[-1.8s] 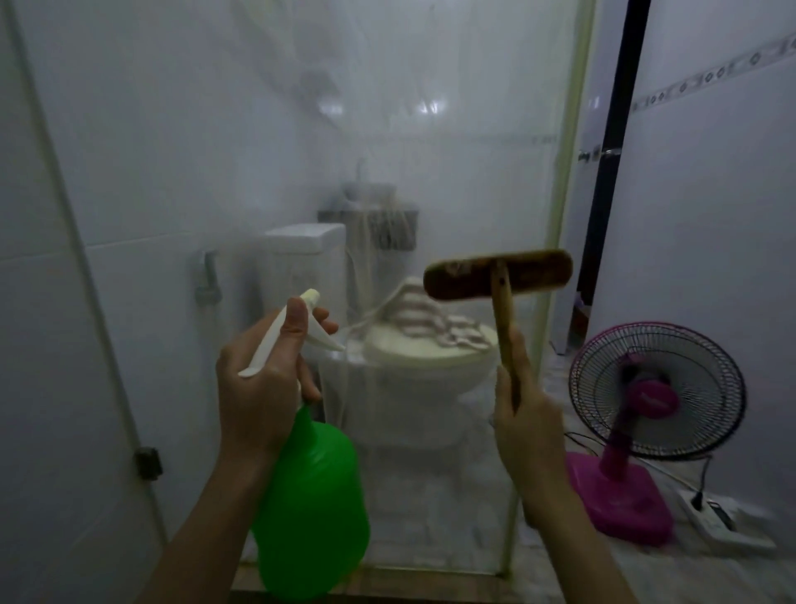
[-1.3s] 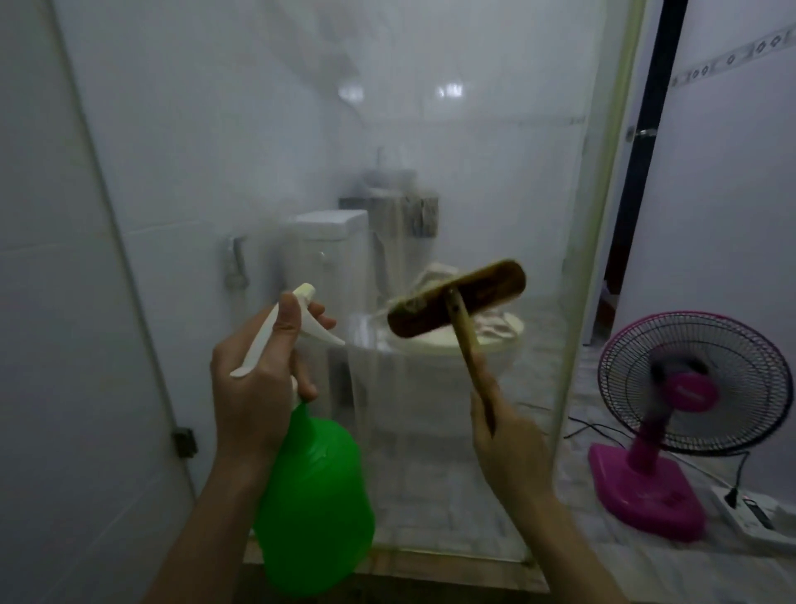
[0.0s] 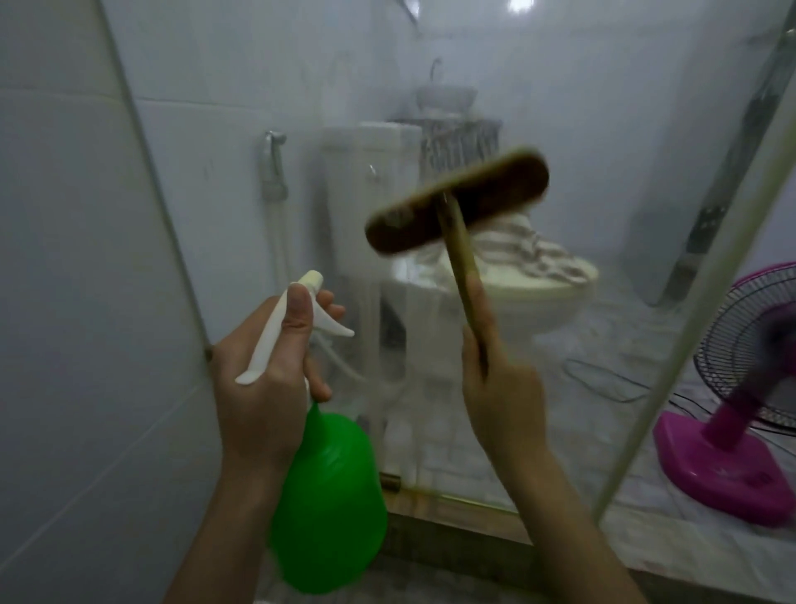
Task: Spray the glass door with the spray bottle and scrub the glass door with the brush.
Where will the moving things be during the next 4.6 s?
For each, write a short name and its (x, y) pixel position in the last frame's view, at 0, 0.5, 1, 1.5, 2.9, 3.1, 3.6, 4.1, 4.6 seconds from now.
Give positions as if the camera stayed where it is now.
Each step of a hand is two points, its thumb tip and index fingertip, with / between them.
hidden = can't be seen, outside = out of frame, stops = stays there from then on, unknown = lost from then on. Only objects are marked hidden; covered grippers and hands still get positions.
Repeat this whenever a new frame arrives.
green spray bottle: (323, 471) outside (229, 519) (175, 531) (235, 563) (235, 553) (177, 514) (137, 545) (189, 544)
wooden scrub brush: (454, 220) (428, 307) (421, 341) (353, 327) (365, 380) (369, 385) (210, 235) (201, 256) (297, 337)
left hand: (289, 281)/(331, 292) (244, 399)/(296, 417) (145, 280)/(204, 302) (57, 303)/(118, 320) (225, 406)/(249, 443) (220, 393)/(250, 427) (54, 343)/(120, 365) (59, 367)/(113, 371) (153, 371)/(190, 379)
right hand: (462, 337)/(475, 281) (445, 397)/(453, 347) (449, 429)/(453, 373) (386, 401)/(374, 352) (401, 465)/(394, 411) (407, 480)/(399, 420) (268, 302)/(247, 254) (264, 315)/(239, 270) (359, 408)/(336, 363)

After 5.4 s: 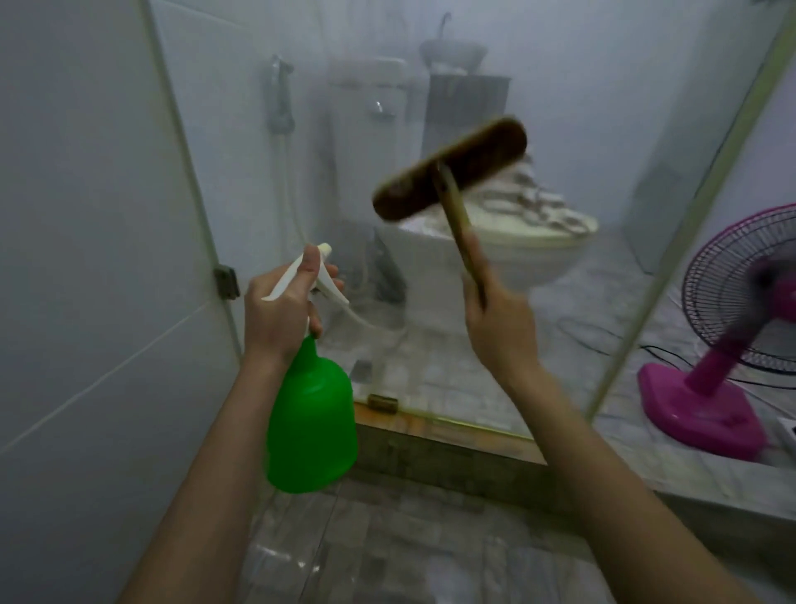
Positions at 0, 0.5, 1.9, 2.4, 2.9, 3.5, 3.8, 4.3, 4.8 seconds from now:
green spray bottle: (311, 402) (384, 406) (387, 533) (381, 544) (344, 525) (283, 542) (253, 543) (231, 562) (252, 579)
wooden scrub brush: (448, 187) (581, 148) (524, 373) (524, 345) (456, 280) (335, 302) (376, 376) (350, 386) (441, 411)
left hand: (306, 239)/(333, 260) (399, 261)/(417, 272) (390, 401)/(412, 418) (380, 419)/(401, 430) (330, 397)/(361, 409) (252, 417)/(282, 420) (214, 428)/(249, 431) (187, 447)/(217, 445) (259, 444)/(279, 451)
right hand: (465, 274)/(474, 226) (572, 252)/(602, 207) (509, 443)/(529, 414) (506, 419)/(527, 388) (454, 359)/(470, 328) (357, 371)/(358, 336) (406, 447)/(392, 405) (401, 446)/(370, 404) (459, 495)/(456, 447)

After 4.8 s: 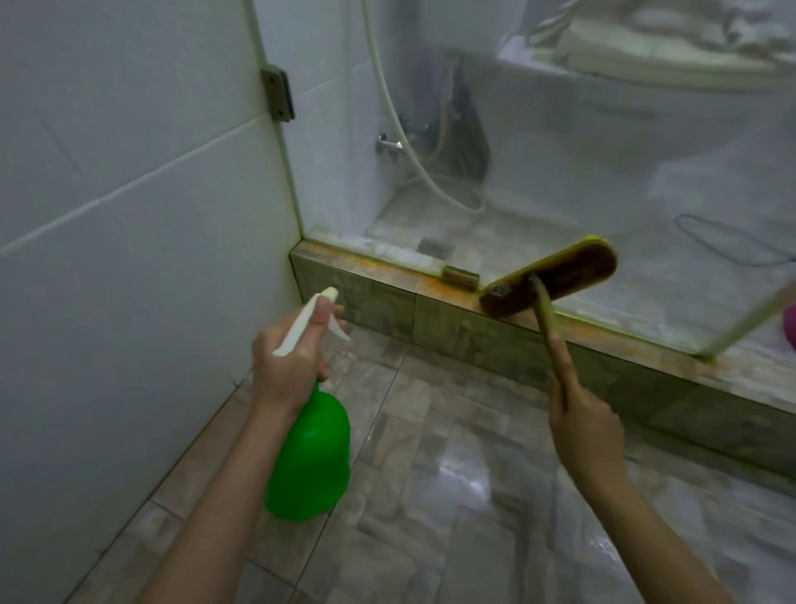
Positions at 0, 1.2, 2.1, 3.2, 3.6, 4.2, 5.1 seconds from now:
green spray bottle: (311, 433) (382, 435) (443, 441) (373, 460) (322, 433) (295, 422) (222, 432)
wooden scrub brush: (544, 289) (579, 306) (554, 321) (488, 302) (486, 303) (422, 280) (400, 276)
left hand: (319, 288)/(343, 300) (404, 301)/(414, 342) (475, 313)/(483, 340) (385, 331)/(409, 352) (318, 308)/(344, 316) (284, 298)/(308, 304) (200, 316)/(231, 322)
right hand: (550, 388)/(560, 333) (571, 392)/(593, 349) (536, 357)/(561, 319) (473, 337)/(490, 300) (467, 335)/(494, 302) (398, 303)/(420, 267) (377, 304)/(403, 275)

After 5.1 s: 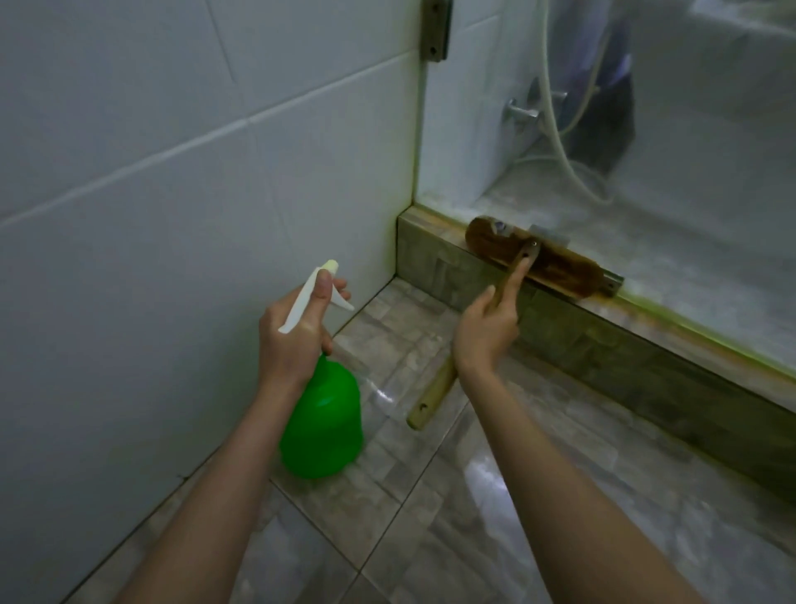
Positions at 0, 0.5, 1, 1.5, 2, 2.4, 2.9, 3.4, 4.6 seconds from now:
green spray bottle: (322, 399) (327, 413) (367, 403) (385, 425) (470, 450) (560, 494) (629, 505) (655, 518) (778, 129)
wooden scrub brush: (530, 263) (524, 272) (499, 194) (574, 221) (730, 279) outside outside outside outside
left hand: (320, 268)/(345, 280) (326, 275)/(354, 285) (373, 271)/(398, 283) (401, 287)/(424, 299) (483, 294)/(508, 311) (619, 319)/(629, 339) (685, 332)/(679, 340) (683, 285)/(743, 322) outside
right hand: (496, 291)/(533, 262) (505, 319)/(531, 270) (520, 262)/(493, 196) (595, 302)/(570, 226) (789, 363)/(755, 278) outside outside outside outside

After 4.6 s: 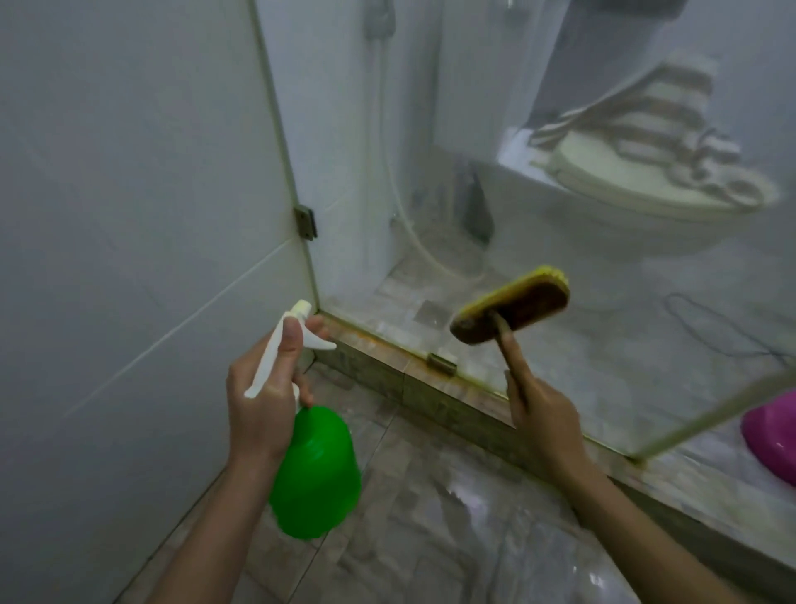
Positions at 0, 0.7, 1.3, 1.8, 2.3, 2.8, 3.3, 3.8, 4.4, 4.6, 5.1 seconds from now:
wooden scrub brush: (507, 315) outside outside hidden hidden hidden hidden hidden hidden hidden hidden
right hand: (504, 386)/(508, 331) outside outside unknown

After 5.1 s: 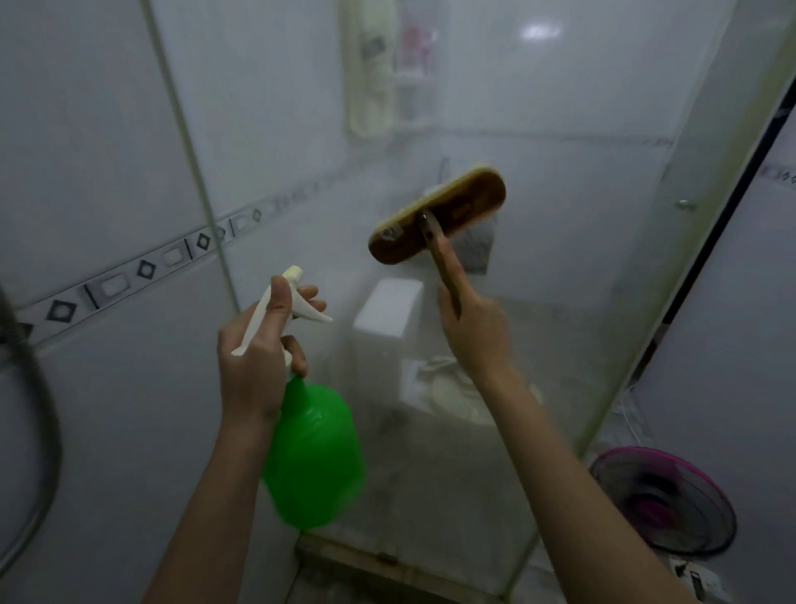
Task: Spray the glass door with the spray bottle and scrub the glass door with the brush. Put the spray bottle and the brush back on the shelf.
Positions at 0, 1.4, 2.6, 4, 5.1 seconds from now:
green spray bottle: (311, 432) (386, 503) outside hidden hidden
wooden scrub brush: (435, 227) (480, 295) (409, 446) hidden hidden
left hand: (273, 272)/(317, 281) (371, 378)/(392, 380) outside unknown
right hand: (441, 285)/(449, 238) (485, 353)/(495, 311) (430, 478)/(407, 440) unknown

